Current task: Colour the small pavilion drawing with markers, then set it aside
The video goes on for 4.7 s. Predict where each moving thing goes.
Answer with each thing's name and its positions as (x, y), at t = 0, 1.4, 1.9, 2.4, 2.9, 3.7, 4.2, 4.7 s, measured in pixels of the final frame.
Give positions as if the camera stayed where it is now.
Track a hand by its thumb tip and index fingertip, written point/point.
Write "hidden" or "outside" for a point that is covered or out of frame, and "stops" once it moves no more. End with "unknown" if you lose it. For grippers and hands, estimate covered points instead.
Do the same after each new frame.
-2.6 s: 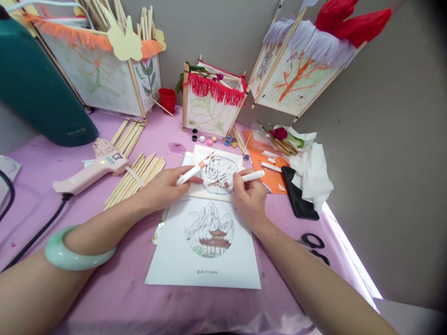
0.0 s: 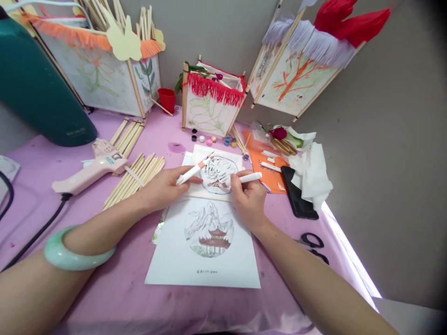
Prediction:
right hand: (234, 176)/(236, 182) (236, 177)/(237, 184) (237, 178)/(237, 183) (228, 180)/(228, 184) (228, 181)/(228, 186) (234, 178)/(235, 185) (236, 178)/(238, 185) (242, 169)/(240, 174)

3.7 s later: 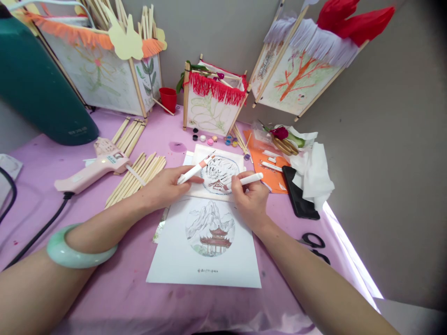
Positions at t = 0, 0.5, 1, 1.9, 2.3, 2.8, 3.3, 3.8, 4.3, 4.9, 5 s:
left hand: (191, 186)/(203, 169) (190, 187)/(204, 171) (190, 184)/(202, 176) (191, 184)/(204, 178) (191, 184)/(204, 178) (190, 185)/(203, 177) (189, 185)/(203, 179) (190, 185)/(203, 177) (190, 185)/(204, 176) stops
right hand: (235, 178)/(237, 185) (238, 177)/(239, 184) (243, 168)/(241, 173) (237, 178)/(237, 184) (235, 180)/(236, 184) (236, 179)/(237, 184) (229, 181)/(229, 184) stops

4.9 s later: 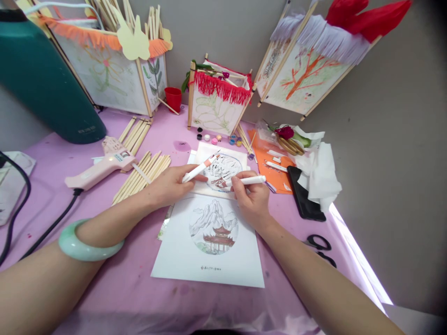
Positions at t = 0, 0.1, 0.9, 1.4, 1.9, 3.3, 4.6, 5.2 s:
right hand: (234, 180)/(234, 182) (234, 181)/(234, 182) (240, 177)/(241, 182) (234, 179)/(235, 183) (235, 178)/(235, 181) (239, 176)/(240, 183) stops

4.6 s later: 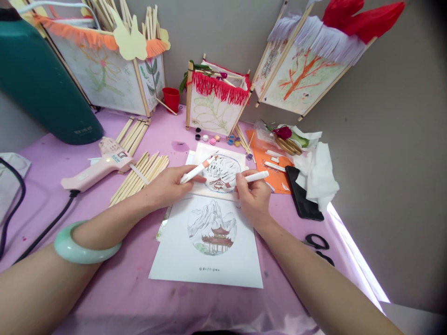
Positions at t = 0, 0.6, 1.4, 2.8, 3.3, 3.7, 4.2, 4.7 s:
right hand: (238, 176)/(240, 183) (241, 176)/(241, 182) (239, 176)/(240, 183) (244, 175)/(245, 180) (249, 170)/(247, 176) (248, 172)/(248, 178) stops

